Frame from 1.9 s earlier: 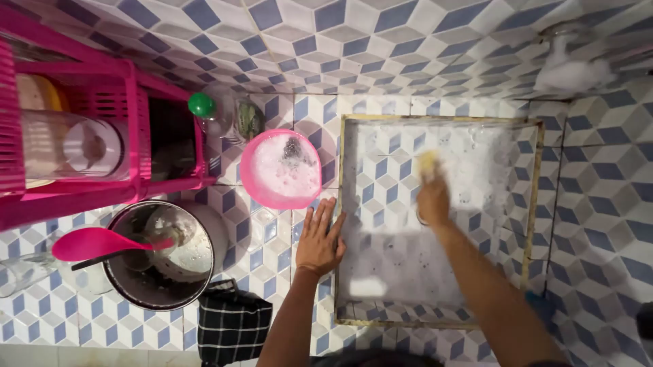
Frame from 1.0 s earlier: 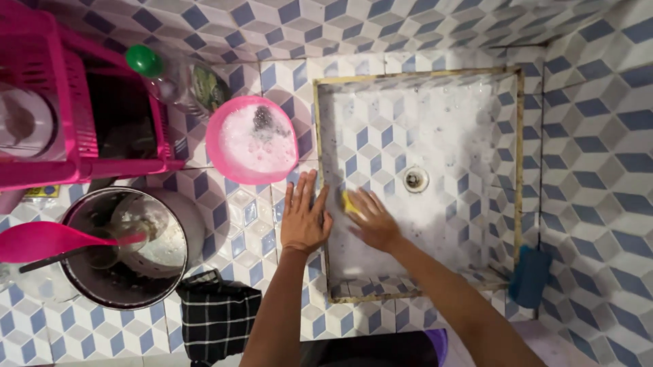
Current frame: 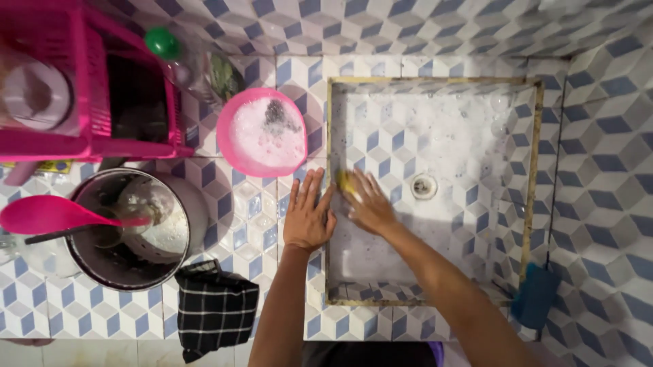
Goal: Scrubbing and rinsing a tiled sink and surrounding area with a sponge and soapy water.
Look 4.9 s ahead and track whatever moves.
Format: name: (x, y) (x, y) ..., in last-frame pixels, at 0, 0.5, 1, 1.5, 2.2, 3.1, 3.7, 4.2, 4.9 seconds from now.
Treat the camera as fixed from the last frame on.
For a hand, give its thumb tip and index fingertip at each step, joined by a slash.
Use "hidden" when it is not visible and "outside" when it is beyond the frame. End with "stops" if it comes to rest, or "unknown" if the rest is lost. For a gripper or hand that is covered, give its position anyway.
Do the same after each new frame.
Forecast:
yellow sponge: (346, 181) (406, 116) (412, 112) (430, 134) (403, 119) (343, 115) (363, 158) (451, 119) (384, 117)
right hand: (350, 216)/(343, 189) (373, 134)/(400, 114) (373, 125)/(403, 104) (398, 141)/(430, 125) (368, 131)/(402, 111) (341, 127)/(344, 113) (375, 156)/(367, 145) (455, 134)/(457, 111) (391, 125)/(400, 113)

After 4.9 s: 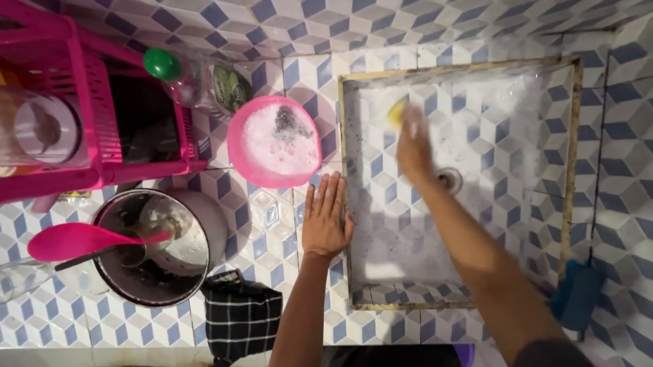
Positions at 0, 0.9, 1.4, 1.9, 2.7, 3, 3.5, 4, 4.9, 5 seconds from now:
yellow sponge: (399, 113) (365, 97) (435, 105) (384, 249) (382, 189) (496, 111) (400, 137) (428, 112) (408, 80) (485, 73)
right hand: (407, 121)/(416, 108) (364, 105)/(371, 96) (422, 119)/(433, 91) (394, 253)/(379, 238) (386, 192)/(383, 174) (482, 132)/(493, 99) (392, 158)/(391, 135) (413, 122)/(435, 107) (426, 74)/(424, 69) (487, 69)/(483, 63)

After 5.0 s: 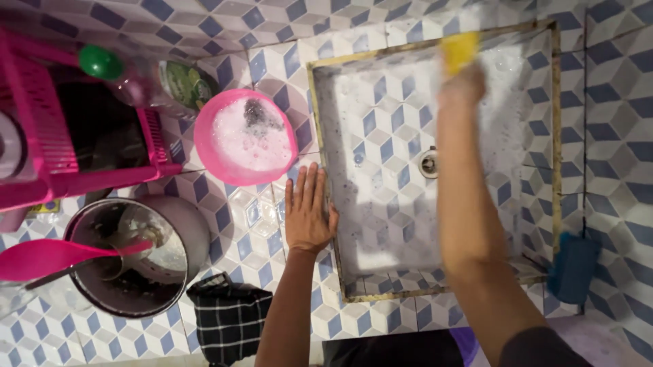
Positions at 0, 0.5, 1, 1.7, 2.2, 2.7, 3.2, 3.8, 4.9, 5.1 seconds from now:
yellow sponge: (459, 51) (389, 34) (501, 48) (439, 88) (359, 113) (376, 199) (346, 142) (345, 136) (480, 130) (426, 178)
right hand: (461, 46)/(456, 41) (392, 57)/(388, 26) (466, 59)/(478, 42) (437, 114)/(444, 89) (357, 137)/(366, 110) (389, 211)/(381, 203) (353, 152)/(359, 130) (359, 148)/(356, 133) (483, 151)/(488, 122) (434, 196)/(422, 184)

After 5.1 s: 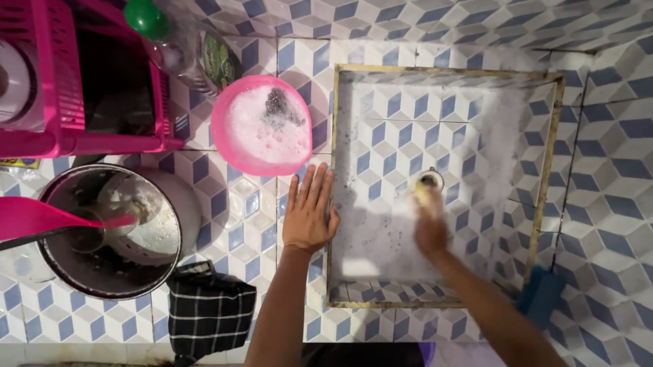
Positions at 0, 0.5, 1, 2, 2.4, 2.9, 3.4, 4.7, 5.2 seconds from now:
yellow sponge: (423, 193) (378, 132) (381, 200) (417, 178) (416, 188) (414, 195) (415, 199) (431, 194) hidden
left hand: (332, 208)/(328, 171) (333, 208)/(329, 169) (336, 211)/(330, 174) (399, 190)/(421, 180) (401, 194)/(423, 186) (397, 202)/(419, 193) (401, 212)/(424, 199) (427, 206)/(427, 191) (440, 207)/(443, 202)
right hand: (424, 211)/(415, 197) (369, 152)/(368, 131) (414, 220)/(429, 196) (460, 233)/(487, 211) stops

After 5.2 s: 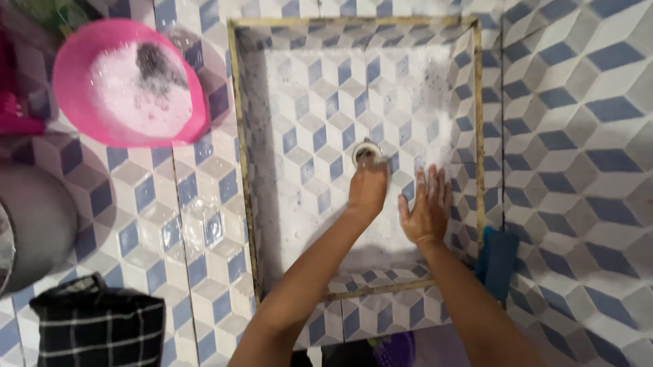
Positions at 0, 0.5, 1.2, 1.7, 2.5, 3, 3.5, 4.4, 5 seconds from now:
yellow sponge: hidden hidden (377, 151) (379, 154) (378, 154) (380, 159) (374, 156) (359, 146) (374, 163)
left hand: (378, 174)/(380, 168) (371, 162)/(376, 154) (370, 161)/(374, 142) (373, 163)/(376, 155) (369, 164)/(373, 158) (374, 167)/(375, 164) (364, 164)/(368, 155) (346, 160)/(363, 146) (373, 174)/(373, 167)

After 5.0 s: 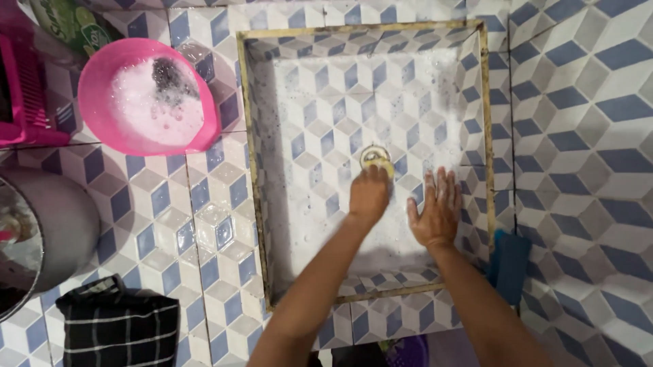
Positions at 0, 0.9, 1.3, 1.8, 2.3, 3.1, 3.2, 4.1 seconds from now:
yellow sponge: (381, 167) (383, 162) (384, 160) (387, 163) (384, 163) hidden hidden (373, 145)
left hand: (380, 178)/(380, 171) (383, 165)/(380, 159) (378, 163)/(378, 155) (382, 165)/(379, 154) (381, 167)/(380, 157) (384, 164)/(386, 152) (378, 160)/(384, 147) (355, 148)/(369, 136)

